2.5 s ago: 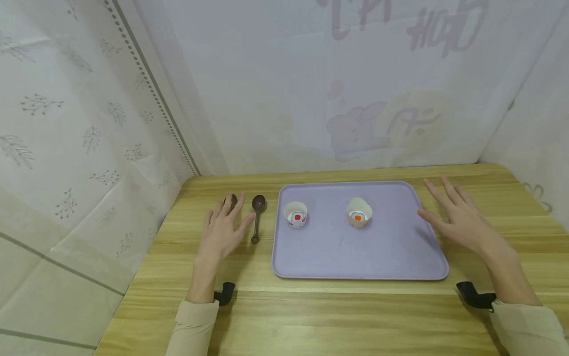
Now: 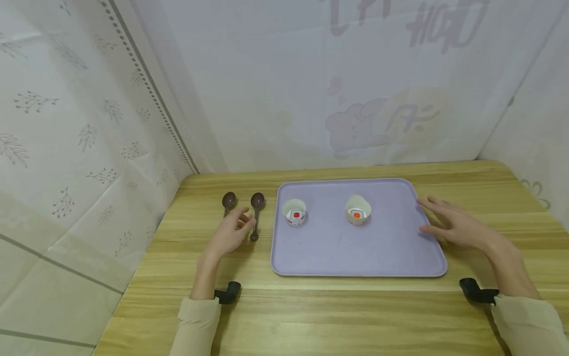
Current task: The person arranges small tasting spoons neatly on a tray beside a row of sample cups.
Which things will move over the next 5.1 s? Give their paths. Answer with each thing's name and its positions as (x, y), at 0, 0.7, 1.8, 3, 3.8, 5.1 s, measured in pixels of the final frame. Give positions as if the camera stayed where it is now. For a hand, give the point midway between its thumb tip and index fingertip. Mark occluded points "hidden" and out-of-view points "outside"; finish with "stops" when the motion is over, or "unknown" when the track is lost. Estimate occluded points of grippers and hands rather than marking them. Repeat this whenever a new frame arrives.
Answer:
dark brown measuring spoon: (257, 213) (257, 213) (257, 213) (257, 213) (254, 207) (257, 198)
left hand: (244, 216) (247, 215) (248, 217) (249, 217) (247, 211) (250, 203)

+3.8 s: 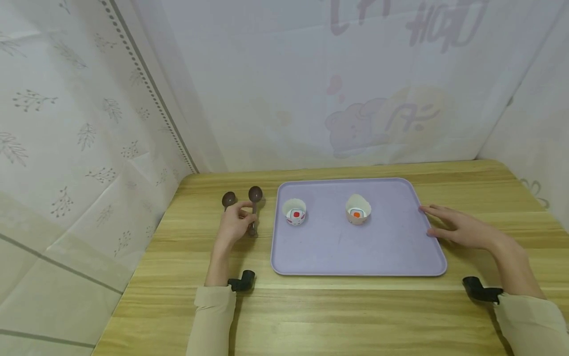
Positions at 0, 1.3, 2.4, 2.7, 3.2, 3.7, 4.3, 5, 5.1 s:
dark brown measuring spoon: (254, 207) (257, 197) (266, 195) (269, 193) (272, 192) (277, 190) (284, 190) (296, 189) (297, 189)
left hand: (246, 211) (250, 202) (259, 200) (262, 199) (266, 198) (270, 196) (278, 196) (290, 196) (291, 195)

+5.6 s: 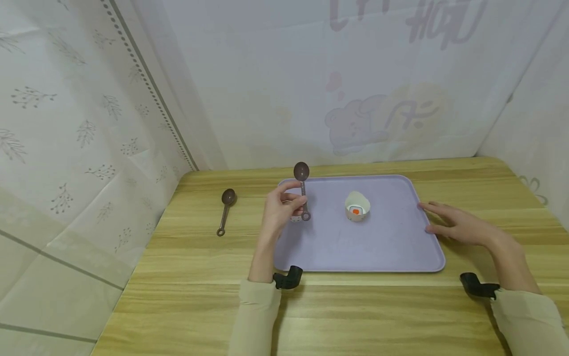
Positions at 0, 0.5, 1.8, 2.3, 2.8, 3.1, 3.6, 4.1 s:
dark brown measuring spoon: (303, 186) (309, 186) (322, 192) (326, 195) (328, 197) (329, 199) (331, 203) (331, 205)
left hand: (298, 192) (303, 193) (317, 198) (321, 200) (324, 203) (325, 205) (325, 209) (325, 210)

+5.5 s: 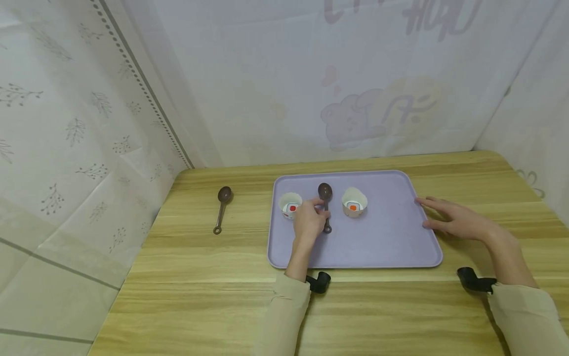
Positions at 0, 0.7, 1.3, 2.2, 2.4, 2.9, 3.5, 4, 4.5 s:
left hand: (320, 208) (319, 209) (319, 206) (325, 202) (325, 202) (323, 202) (321, 199) (316, 197) (310, 195)

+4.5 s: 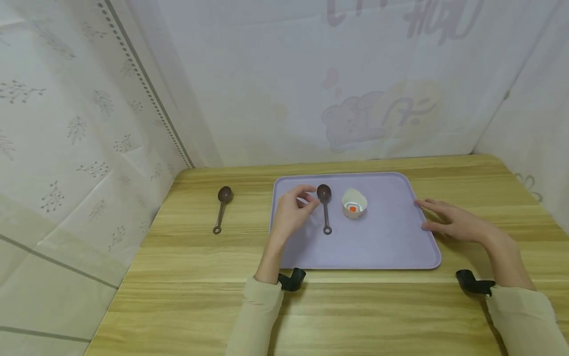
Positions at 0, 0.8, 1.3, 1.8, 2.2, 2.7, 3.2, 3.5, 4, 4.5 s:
left hand: (310, 196) (295, 195) (284, 194) (277, 193) (268, 191) (256, 191) (243, 192) (238, 193) (230, 195) (222, 198)

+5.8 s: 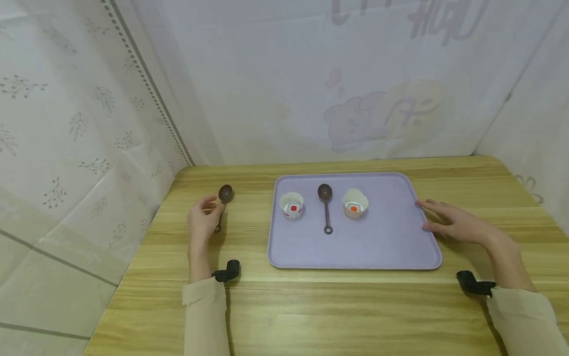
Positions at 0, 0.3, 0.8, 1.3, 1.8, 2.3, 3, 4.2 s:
dark brown measuring spoon: (223, 205) (223, 205) (223, 205) (224, 205) (222, 206) (223, 206) (226, 201) (240, 190)
left hand: (210, 202) (211, 203) (210, 207) (211, 210) (213, 211) (214, 212) (217, 206) (231, 196)

